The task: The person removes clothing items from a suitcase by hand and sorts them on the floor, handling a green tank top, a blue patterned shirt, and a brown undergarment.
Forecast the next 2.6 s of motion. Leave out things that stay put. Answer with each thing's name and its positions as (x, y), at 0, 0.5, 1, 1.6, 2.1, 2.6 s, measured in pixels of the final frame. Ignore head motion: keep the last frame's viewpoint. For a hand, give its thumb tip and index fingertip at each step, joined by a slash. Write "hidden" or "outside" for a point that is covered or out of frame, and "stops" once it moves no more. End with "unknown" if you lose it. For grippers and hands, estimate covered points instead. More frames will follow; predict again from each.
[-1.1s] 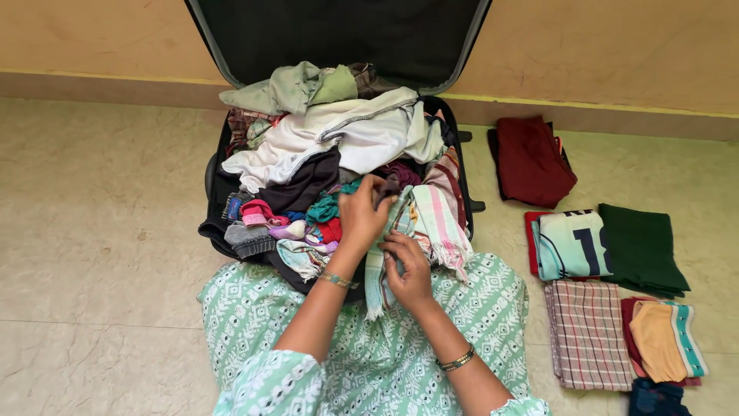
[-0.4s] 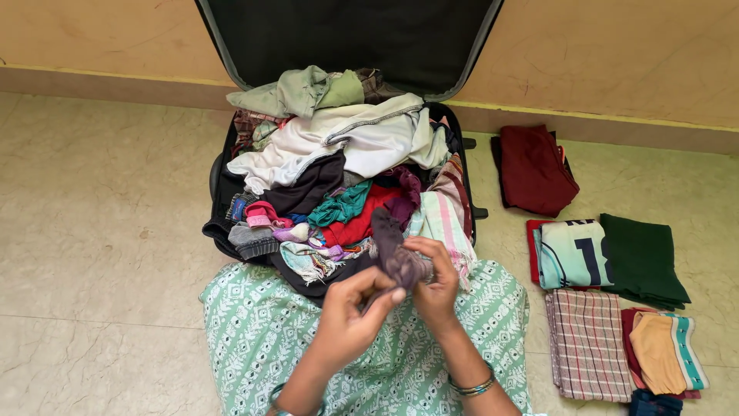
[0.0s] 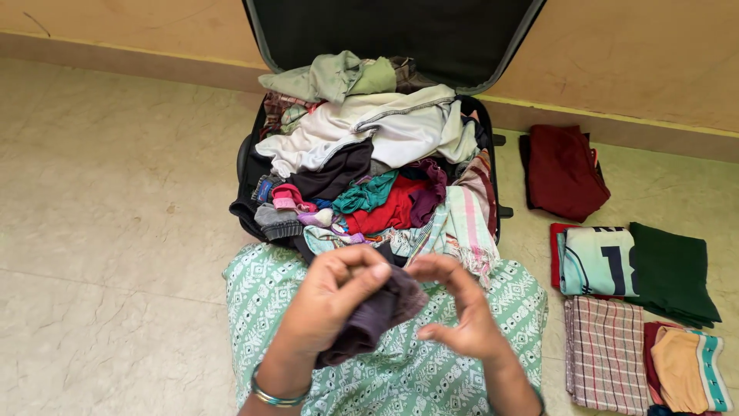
dark brown undergarment: (375, 310) (403, 299) (416, 244) (419, 242) (434, 206) (412, 243)
left hand: (381, 270)/(384, 281) (358, 214)/(350, 206) (370, 247)/(362, 240) (375, 247)/(358, 224) (369, 200)/(348, 171) (368, 269)/(363, 241)
right hand: (415, 321)/(422, 262) (446, 271)/(442, 264) (457, 250)/(462, 239) (458, 247)/(459, 242) (495, 238)/(501, 218) (448, 283)/(462, 270)

